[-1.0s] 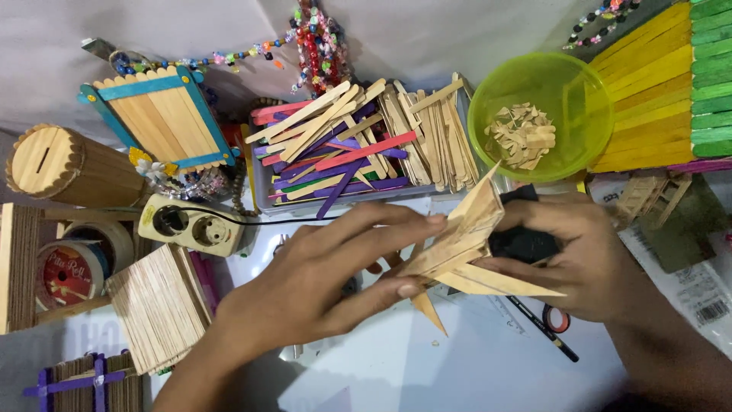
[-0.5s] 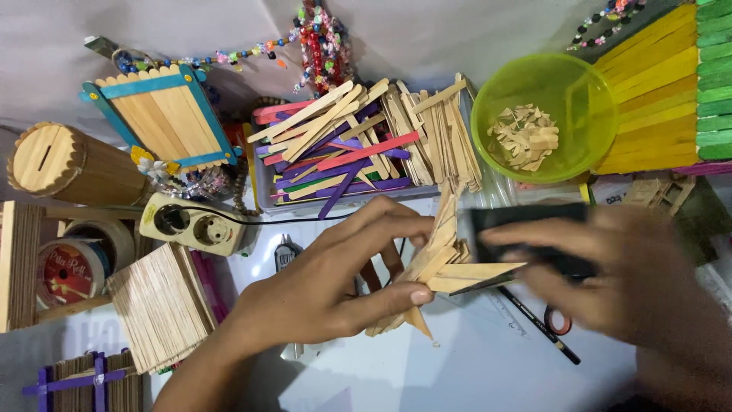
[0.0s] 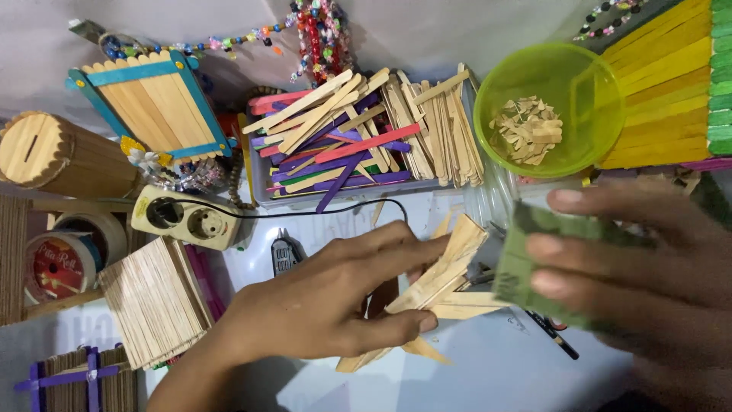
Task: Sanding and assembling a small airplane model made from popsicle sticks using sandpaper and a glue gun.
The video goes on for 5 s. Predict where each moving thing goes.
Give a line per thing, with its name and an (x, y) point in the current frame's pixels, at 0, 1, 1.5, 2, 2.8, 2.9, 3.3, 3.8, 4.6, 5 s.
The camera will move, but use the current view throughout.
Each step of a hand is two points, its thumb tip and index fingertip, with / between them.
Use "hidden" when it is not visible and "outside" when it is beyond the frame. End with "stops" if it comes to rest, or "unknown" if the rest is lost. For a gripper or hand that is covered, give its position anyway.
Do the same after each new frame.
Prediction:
popsicle stick airplane model: (426, 292) (412, 294) (413, 298) (413, 286) (413, 321) (409, 338) (419, 308) (405, 312) (416, 229) (432, 222)
green and black sandpaper piece: (549, 263) (556, 214) (533, 239) (574, 211) (563, 240) (519, 275) (604, 215) (607, 240) (473, 272) hidden
left hand: (427, 322)/(455, 247) (406, 323)/(444, 257) (400, 328)/(448, 270) (390, 317)/(434, 251) (378, 332)/(442, 286) (382, 337)/(446, 292) (390, 319)/(439, 275) (373, 300)/(417, 292) (400, 253)/(411, 184) (409, 253)/(416, 190)
right hand: (574, 301)/(542, 269) (592, 274)/(532, 212) (541, 286)/(500, 257) (633, 242)/(555, 194) (592, 261)/(572, 212) (500, 286)/(500, 273) (634, 280)/(601, 203) (650, 304)/(597, 242) (441, 308)/(421, 297) (512, 277)/(474, 249)

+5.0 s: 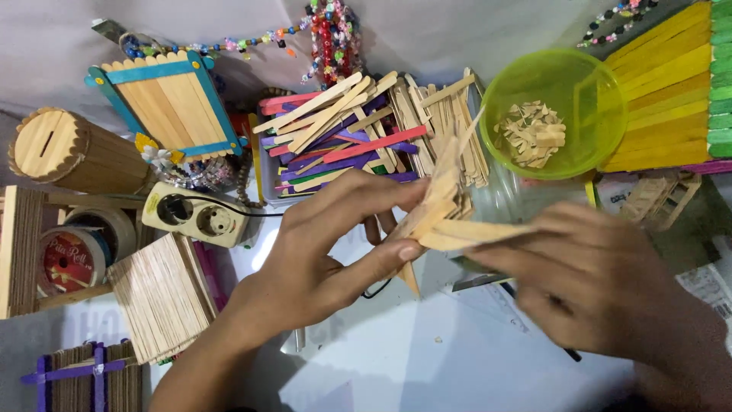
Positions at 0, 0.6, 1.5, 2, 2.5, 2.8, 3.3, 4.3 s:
popsicle stick airplane model: (437, 217) (477, 217) (440, 220) (439, 231) (433, 250) (438, 258) (435, 255) (451, 269)
left hand: (414, 248)/(422, 186) (422, 248)/(442, 208) (387, 241)/(395, 206) (414, 249)/(418, 188) (413, 238)/(433, 186) (423, 249)/(443, 199) (436, 249)/(443, 198) (381, 207)/(379, 235)
right hand: (514, 276)/(477, 248) (507, 246)/(517, 205) (485, 266)/(488, 229) (456, 269)/(472, 245) (487, 287)/(493, 250) (453, 274)/(457, 250) (486, 234)/(484, 219) (495, 229)/(497, 194)

